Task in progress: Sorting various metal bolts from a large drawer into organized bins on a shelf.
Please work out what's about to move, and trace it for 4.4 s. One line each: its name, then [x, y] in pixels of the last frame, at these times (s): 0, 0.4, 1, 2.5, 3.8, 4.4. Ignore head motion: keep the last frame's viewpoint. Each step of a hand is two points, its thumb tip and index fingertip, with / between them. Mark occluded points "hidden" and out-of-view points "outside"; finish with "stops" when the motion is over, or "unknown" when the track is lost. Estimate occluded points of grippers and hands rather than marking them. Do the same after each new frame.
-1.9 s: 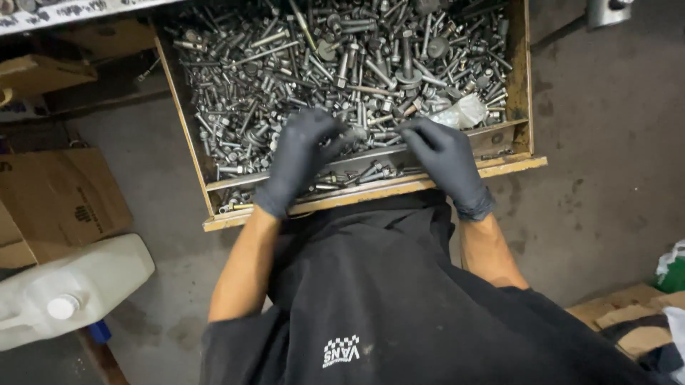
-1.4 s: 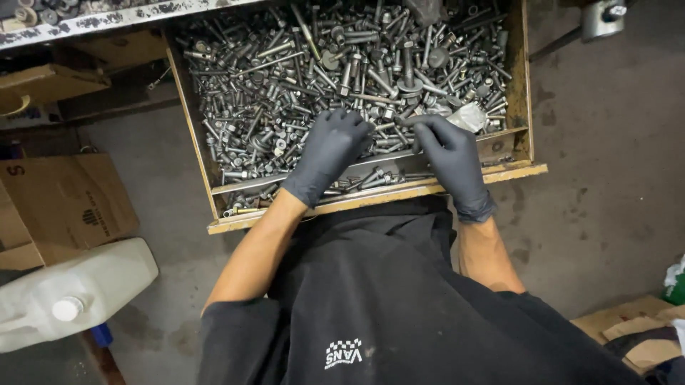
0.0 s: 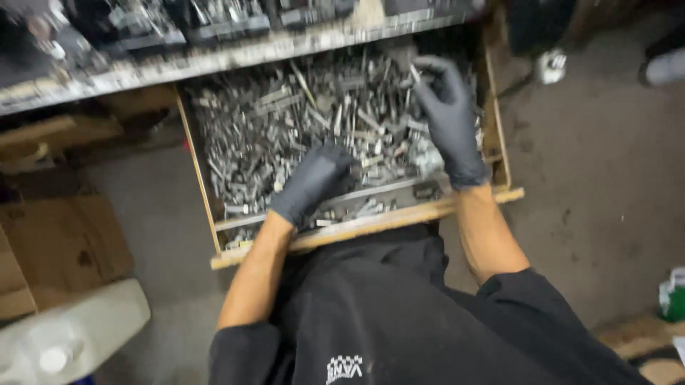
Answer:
left hand: [351, 175]/[354, 167] [354, 167]/[352, 156] [365, 179]/[366, 168] [313, 151]/[317, 137] [306, 128]/[296, 100] [302, 147]/[303, 134]
right hand: [414, 80]/[415, 64] [443, 11]/outside [377, 196]/[375, 168] [400, 162]/[385, 150] [374, 163]/[361, 148] [391, 154]/[376, 142]

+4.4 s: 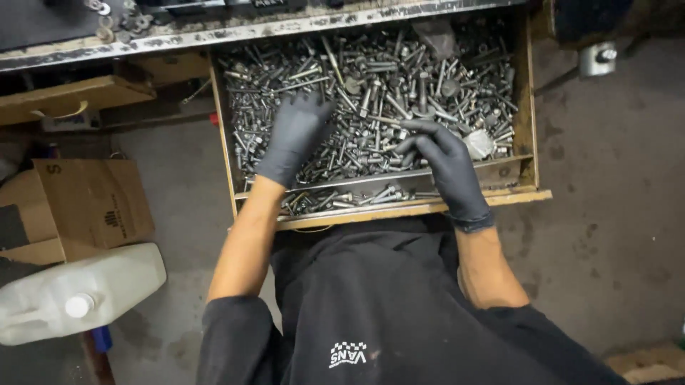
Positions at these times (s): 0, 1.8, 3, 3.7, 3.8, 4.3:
left hand: [326, 125]/[328, 112] [301, 155]/[302, 124] [341, 160]/[344, 155] [276, 19]/outside [296, 61]/[297, 55] [316, 105]/[310, 103]
right hand: [417, 136]/[402, 123] outside [350, 156]/[345, 128] [397, 125]/[389, 111] [399, 121]/[390, 109] [393, 124]/[382, 112]

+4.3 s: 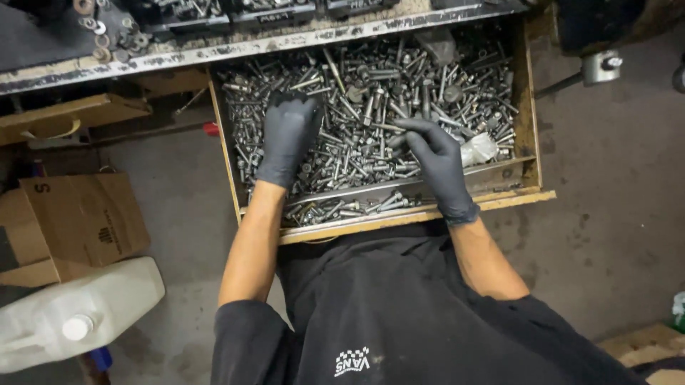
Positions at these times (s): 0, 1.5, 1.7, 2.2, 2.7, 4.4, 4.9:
silver bolt with washer: hidden hidden hidden [378, 94] [402, 126] [353, 123] hidden
right hand: [407, 133]/[396, 121] [382, 102]/[379, 85] [380, 103]/[378, 86] [389, 94]/[388, 92] [412, 128]/[418, 117] [361, 124]/[359, 102] outside

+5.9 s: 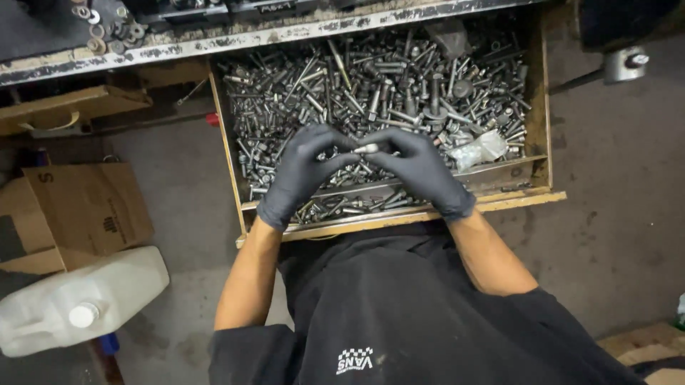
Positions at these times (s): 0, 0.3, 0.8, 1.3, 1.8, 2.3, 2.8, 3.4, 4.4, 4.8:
short thick silver bolt: [366, 149] [392, 144] outside outside outside outside outside hidden hidden hidden
long pale hex bolt: hidden hidden hidden hidden [308, 67] [390, 131] [405, 143] [394, 182] [395, 173] hidden
left hand: [360, 155]/[356, 142] [334, 121]/[328, 110] [319, 93]/[308, 87] [310, 77]/[310, 66] [312, 82]/[304, 65] [388, 140]/[367, 114] [398, 153]/[383, 120] [375, 187]/[377, 157] [397, 177]/[395, 158] [398, 137]/[407, 118]
right hand: [366, 156]/[359, 138] [400, 141]/[385, 142] outside [478, 29]/[485, 7] [455, 93]/[449, 78] [405, 149]/[409, 119] [419, 152]/[434, 135] [398, 184]/[394, 174] [385, 177]/[383, 157] [438, 206]/[438, 194]

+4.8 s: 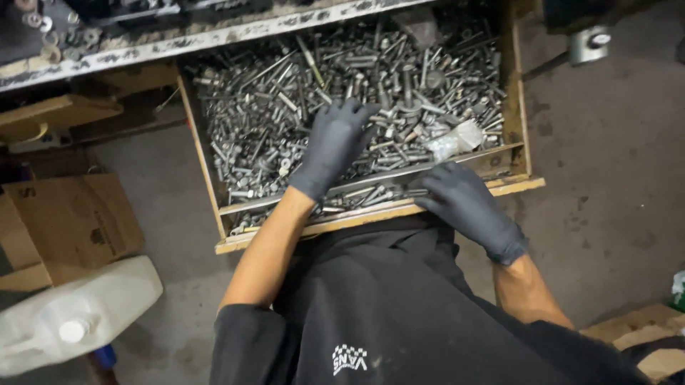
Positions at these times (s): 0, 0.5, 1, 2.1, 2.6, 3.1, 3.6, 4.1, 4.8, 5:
long silver flange bolt: hidden [386, 116] [406, 148] hidden hidden hidden hidden hidden hidden hidden
thick gray hex bolt: hidden hidden hidden [374, 103] [400, 146] [407, 162] hidden hidden hidden hidden
dark bolt with large washer: [408, 88] [408, 88] [408, 88] [408, 88] [408, 88] [408, 88] [408, 88] [414, 97] [462, 171] [463, 180]
left hand: [372, 134]/[378, 115] [394, 122]/[385, 89] [406, 155]/[392, 128] [384, 105]/[379, 90] [395, 144]/[387, 107] [402, 170]/[397, 120] [402, 89]/[401, 68] [412, 89]/[412, 77] [385, 92]/[389, 74] [385, 102]/[390, 86]
right hand: [414, 202]/[413, 190] [403, 154]/[406, 123] [409, 160]/[411, 140] [417, 167]/[412, 159] [399, 164]/[409, 127] [404, 176]/[410, 150] [427, 186]/[421, 173] [440, 147]/[437, 127] [467, 176]/[463, 165] [474, 184]/[467, 173]

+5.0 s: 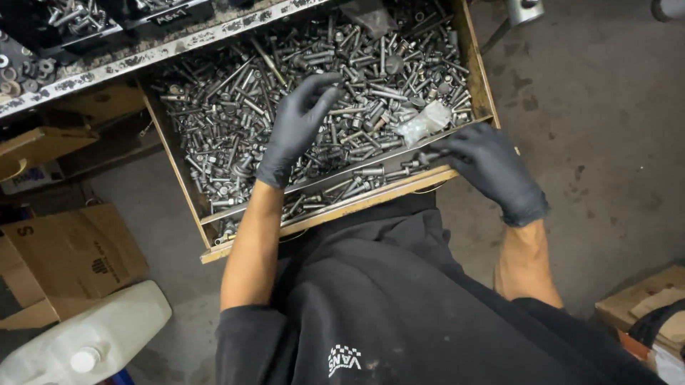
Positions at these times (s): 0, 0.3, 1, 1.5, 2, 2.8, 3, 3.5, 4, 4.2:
thick silver flange bolt: [311, 96] [311, 96] [311, 96] [311, 96] [328, 140] [347, 158] [349, 160] hidden hidden hidden
left hand: [339, 90]/[343, 74] [376, 133]/[377, 116] [373, 159]/[370, 149] [317, 117]/[306, 109] [321, 163]/[312, 142] [311, 178]/[308, 154] [306, 173]/[302, 152] [251, 170]/[245, 151] [270, 169]/[264, 158] [260, 162]/[257, 157]
right hand: [445, 160]/[436, 150] [462, 148]/[460, 136] [385, 147]/[386, 143] [341, 154]/[334, 148] [324, 142]/[321, 114] [334, 168]/[328, 146] [337, 172]/[332, 145] [335, 171]/[327, 166] [313, 177]/[304, 173] [312, 175]/[303, 170]

